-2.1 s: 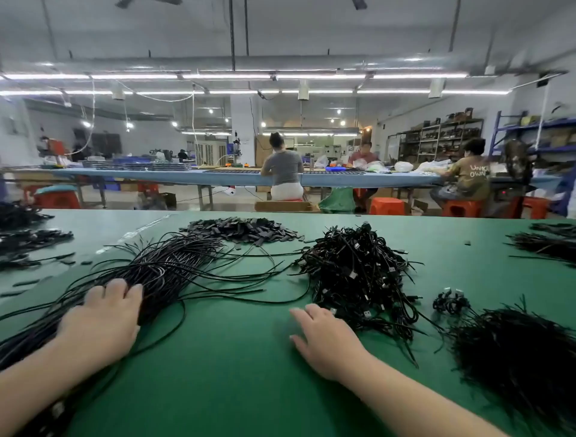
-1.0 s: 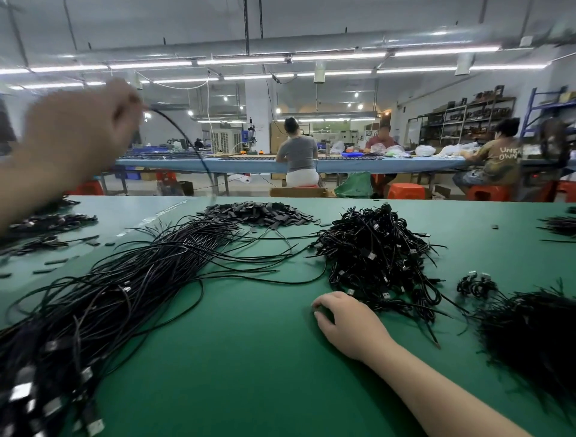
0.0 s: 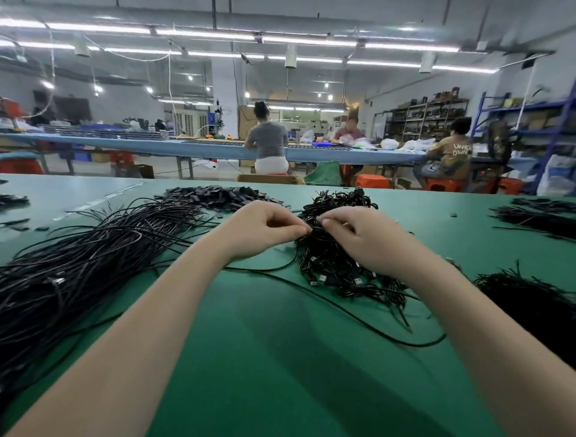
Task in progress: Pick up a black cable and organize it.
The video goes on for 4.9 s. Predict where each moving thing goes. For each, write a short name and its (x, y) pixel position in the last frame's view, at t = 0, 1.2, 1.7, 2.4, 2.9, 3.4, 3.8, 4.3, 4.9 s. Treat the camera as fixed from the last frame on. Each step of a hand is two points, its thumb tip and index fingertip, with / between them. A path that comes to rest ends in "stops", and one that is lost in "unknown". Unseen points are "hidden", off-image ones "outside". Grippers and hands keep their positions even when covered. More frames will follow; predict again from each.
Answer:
black USB cable: (315, 229) (297, 204) (253, 218) (269, 212) (285, 221) (299, 230) (301, 234) (308, 225) (313, 266)
left hand: (307, 228)/(311, 229) (302, 182)/(321, 217) (294, 179)/(297, 226) (301, 186)/(303, 223) (292, 171)/(301, 177) (303, 198)/(310, 218) (311, 195)/(329, 212) (313, 205)/(333, 220) (292, 286)/(293, 281)
right hand: (325, 217)/(317, 221) (310, 194)/(297, 218) (301, 215)/(323, 244) (321, 216)/(334, 244) (293, 230)/(280, 247) (308, 231)/(300, 233) (307, 224)/(297, 236) (297, 234)/(297, 250) (316, 273)/(321, 278)

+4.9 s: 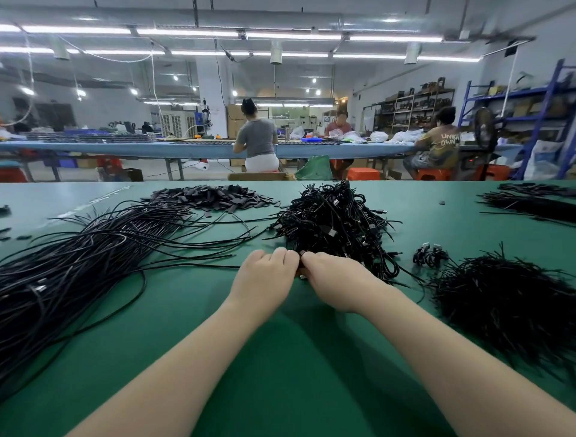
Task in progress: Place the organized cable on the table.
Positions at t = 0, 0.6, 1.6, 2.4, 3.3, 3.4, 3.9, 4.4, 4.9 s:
black USB cable: (301, 259) (284, 256) (277, 244) (297, 260) (285, 253) (287, 253) (297, 260) (279, 246) (288, 263)
black twist tie: hidden hidden (347, 223) (300, 251) (293, 258) (293, 256) (299, 262) stops
left hand: (281, 281)/(282, 275) (285, 255)/(279, 272) (284, 245)/(278, 262) (300, 264)/(285, 276) (288, 249)/(292, 258) (291, 251)/(293, 262) (291, 248)/(303, 257) (270, 236)/(281, 248) (292, 264)/(298, 255)
right hand: (304, 266)/(309, 271) (451, 262)/(466, 258) (353, 216)/(358, 222) (299, 243)/(301, 237) (294, 258)/(292, 264) (290, 258)/(288, 268) (300, 261)/(303, 269) (297, 267)/(304, 272) (300, 260)/(300, 266)

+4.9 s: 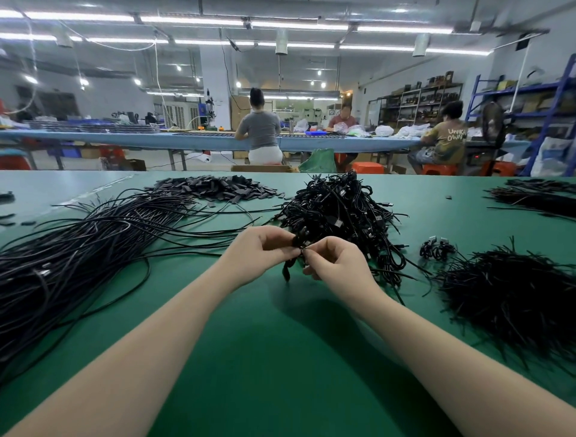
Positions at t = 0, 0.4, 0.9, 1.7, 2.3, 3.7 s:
black USB cable: (293, 252) (287, 238) (299, 253) (298, 255) (330, 147) hidden
left hand: (298, 252)/(304, 243) (295, 234)/(302, 237) (303, 238)/(302, 237) (308, 241)/(307, 234) (282, 260)/(291, 258) (280, 266)/(292, 267)
right hand: (306, 249)/(305, 255) (314, 249)/(314, 253) (307, 248)/(307, 253) (315, 248)/(314, 253) (338, 137)/(334, 139) (344, 267)/(327, 251)

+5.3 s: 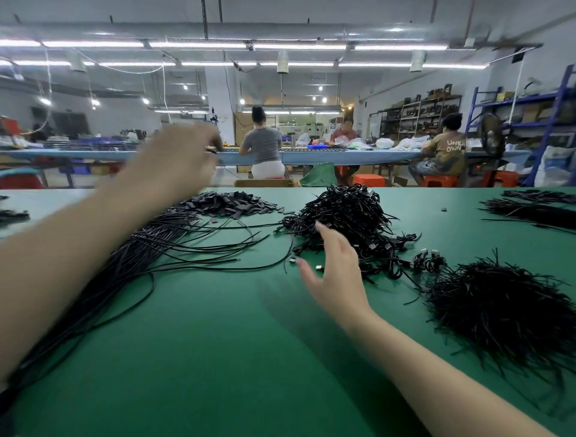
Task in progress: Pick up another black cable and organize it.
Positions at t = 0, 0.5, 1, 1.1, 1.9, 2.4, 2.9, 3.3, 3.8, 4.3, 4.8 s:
black USB cable: (214, 150) (319, 239) (305, 224) (285, 231) (245, 208) (255, 204) (279, 220) (279, 218) (295, 248) (301, 239) (309, 250)
left hand: (213, 162)/(214, 157) (309, 225)/(308, 241) (250, 184)/(253, 190) (253, 185)/(268, 186) (235, 151)/(254, 146) (246, 159)/(274, 154) (279, 190)/(304, 197) (279, 183)/(290, 192) (303, 215)/(309, 232) (304, 216)/(314, 227) (312, 226)/(324, 237)
right hand: (300, 256)/(317, 220) (321, 227)/(328, 239) (316, 217)/(312, 237) (296, 231)/(292, 253) (279, 265)/(276, 293) (287, 253)/(275, 273) (294, 225)/(288, 236) (299, 252)/(297, 264) (304, 248)/(299, 252) (288, 244)/(294, 260) (295, 261)/(298, 259)

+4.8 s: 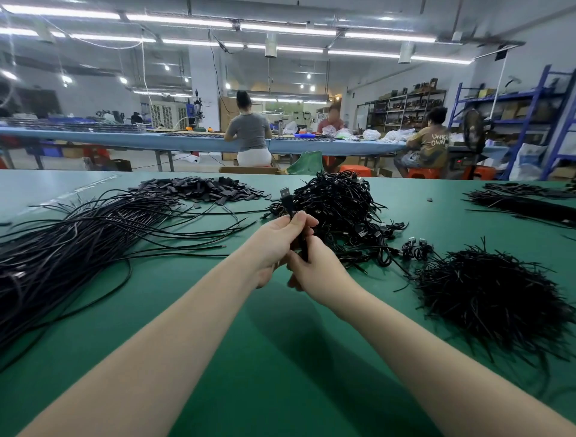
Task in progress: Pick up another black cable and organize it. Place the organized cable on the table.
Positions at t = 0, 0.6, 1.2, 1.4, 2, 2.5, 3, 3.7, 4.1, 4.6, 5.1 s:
black USB cable: (300, 236) (315, 244) (313, 263) (319, 261) (284, 243) (280, 239) (282, 238) (290, 256) (302, 263) (334, 256) (289, 243)
black twist tie: hidden hidden hidden hidden hidden (392, 280) (322, 224) (287, 244) (295, 254) (324, 253) (298, 250)
left hand: (304, 211)/(316, 222) (306, 229)/(309, 246) (318, 270)/(299, 261) (326, 267)/(305, 270) (286, 245)/(286, 263) (281, 243)/(283, 261) (284, 250)/(282, 260) (293, 259)/(292, 252) (299, 260)/(291, 255) (324, 264)/(315, 265) (294, 240)/(297, 244)
right hand: (284, 248)/(288, 246) (330, 262)/(331, 269) (320, 253)/(325, 257) (331, 252)/(328, 254) (385, 272)/(386, 266) (397, 288)/(399, 286) (325, 228)/(321, 219) (291, 243)/(286, 240) (289, 245)/(294, 244) (320, 245)/(327, 251) (295, 247)/(298, 255)

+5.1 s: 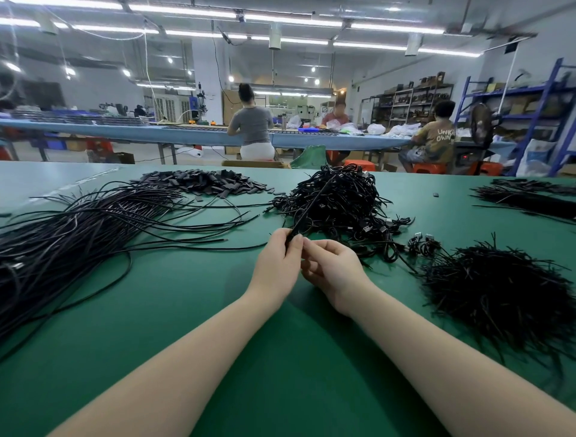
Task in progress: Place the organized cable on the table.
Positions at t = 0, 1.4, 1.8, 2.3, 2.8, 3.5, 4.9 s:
black USB cable: (292, 236) (299, 237) (294, 233) (295, 233) (296, 230) (297, 243) (302, 246)
black twist tie: (301, 243) (304, 243) (304, 234) (299, 236) (306, 231) (306, 233) (301, 229)
left hand: (298, 233)/(301, 238) (299, 236)/(302, 251) (283, 225)/(286, 233) (295, 231)/(294, 231) (291, 228)/(298, 237) (304, 232)/(302, 246) (301, 222)/(311, 232)
right hand: (298, 240)/(302, 248) (309, 242)/(311, 248) (309, 235)/(311, 239) (303, 236)/(303, 240) (313, 235)/(312, 236) (322, 237)/(318, 233) (303, 229)/(300, 232)

